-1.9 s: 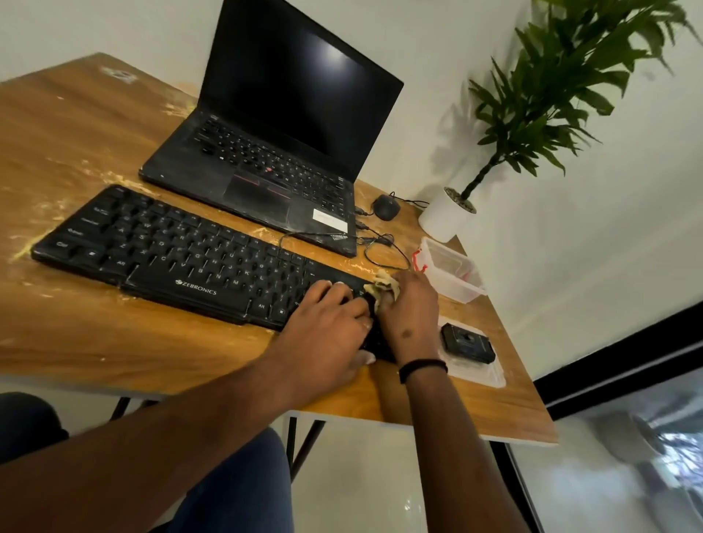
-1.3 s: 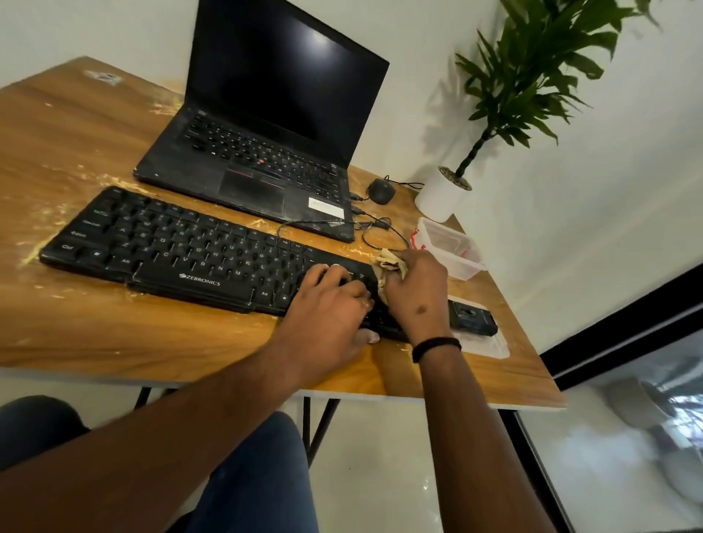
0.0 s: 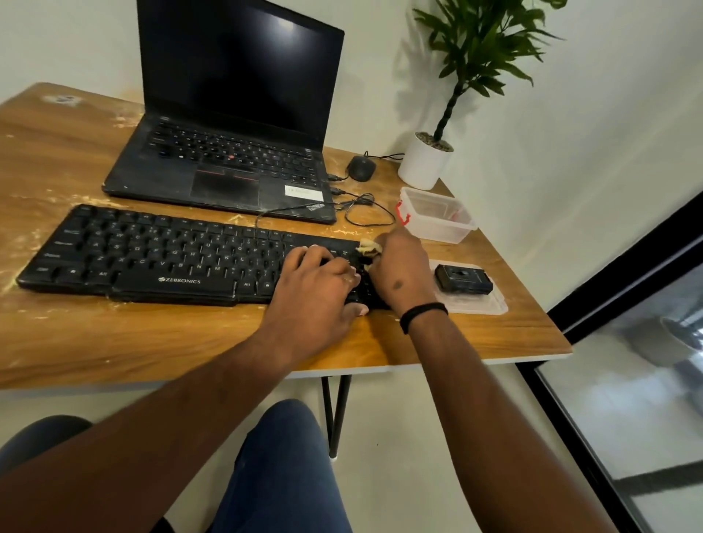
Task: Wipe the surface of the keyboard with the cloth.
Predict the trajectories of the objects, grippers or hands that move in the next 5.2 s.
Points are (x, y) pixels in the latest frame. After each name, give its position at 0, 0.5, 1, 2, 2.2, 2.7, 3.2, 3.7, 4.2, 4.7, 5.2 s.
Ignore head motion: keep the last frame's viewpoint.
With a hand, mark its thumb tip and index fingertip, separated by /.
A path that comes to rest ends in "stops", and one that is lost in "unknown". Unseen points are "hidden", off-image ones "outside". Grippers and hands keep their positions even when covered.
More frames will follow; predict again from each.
yellow cloth: (369, 249) (400, 247) (369, 272) (394, 264) (390, 256) (384, 240) (425, 268) (474, 259) (483, 252) (472, 271) (471, 269)
left hand: (372, 303)/(360, 273) (374, 302)/(363, 272) (365, 302)/(358, 278) (367, 303)/(358, 274) (372, 302)/(359, 270) (372, 303)/(359, 271) (391, 254)/(382, 239) (467, 264)/(453, 262) (485, 248)/(464, 236) (466, 256)/(452, 250) (465, 240)/(442, 246)
right hand: (380, 258)/(376, 254) (411, 253)/(409, 244) (383, 277)/(376, 270) (398, 263)/(397, 259) (398, 266)/(396, 263) (389, 244)/(391, 229) (434, 264)/(465, 236) (482, 263)/(508, 238) (499, 247)/(509, 242) (492, 264)/(491, 267) (499, 258)/(532, 255)

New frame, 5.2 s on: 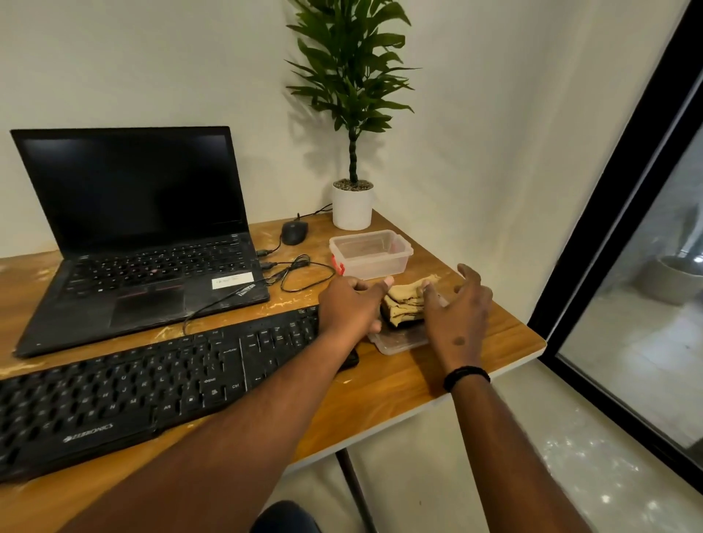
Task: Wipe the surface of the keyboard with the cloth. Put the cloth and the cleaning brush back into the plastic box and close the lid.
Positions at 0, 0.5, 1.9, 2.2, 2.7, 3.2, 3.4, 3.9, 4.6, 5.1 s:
yellow cloth: (408, 300) (406, 301) (406, 301) (406, 301) (412, 301) (402, 243) (386, 214) (369, 247) (374, 249) (374, 249)
black external keyboard: (165, 385) (176, 379) (178, 354) (156, 364) stops
black cleaning brush: (404, 322) (404, 322) (404, 322) (404, 322) (404, 322) (404, 322) (404, 322) (404, 322) (404, 322) (411, 307)
left hand: (387, 276)/(372, 288) (182, 360)/(181, 353) (107, 377)/(102, 353) (302, 308)/(306, 318) (402, 291)/(380, 301) (390, 243)/(382, 245) (374, 212)/(365, 219) (362, 254)/(351, 239) (367, 236)/(364, 239) (414, 327)/(396, 300)
right hand: (429, 280)/(461, 265) (279, 350)/(293, 329) (268, 314)/(281, 282) (450, 259)/(457, 256) (423, 284)/(429, 293) (421, 239)/(423, 241) (401, 215)/(407, 213) (387, 242)/(385, 241) (394, 227)/(396, 229) (422, 318)/(410, 287)

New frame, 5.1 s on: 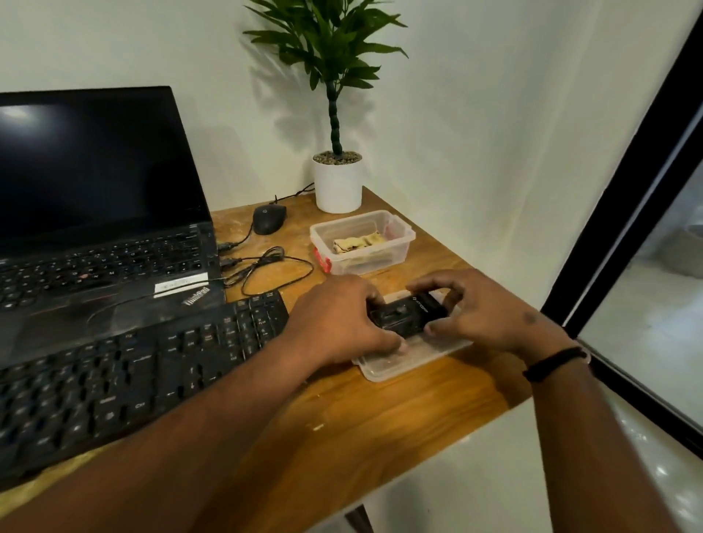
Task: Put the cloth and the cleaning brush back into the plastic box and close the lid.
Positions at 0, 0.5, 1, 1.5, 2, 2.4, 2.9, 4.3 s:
black cleaning brush: (406, 314) (374, 212) (365, 237) stops
clear plastic lid: (412, 339) (412, 339) (412, 339) (412, 339) (412, 339) (397, 328) (363, 204) (361, 232)
left hand: (410, 343)/(386, 304) (366, 228)/(353, 203) (360, 243)/(348, 229) (365, 243)/(353, 225) (344, 303)/(328, 313) (330, 334)/(333, 345) (294, 218)/(292, 220) (327, 239)/(317, 245)
right hand: (421, 328)/(405, 286) (392, 225)/(380, 200) (381, 235)/(370, 226) (370, 241)/(366, 223) (445, 225)/(452, 244) (451, 297)/(444, 305) (431, 185)/(427, 192) (403, 216)/(404, 239)

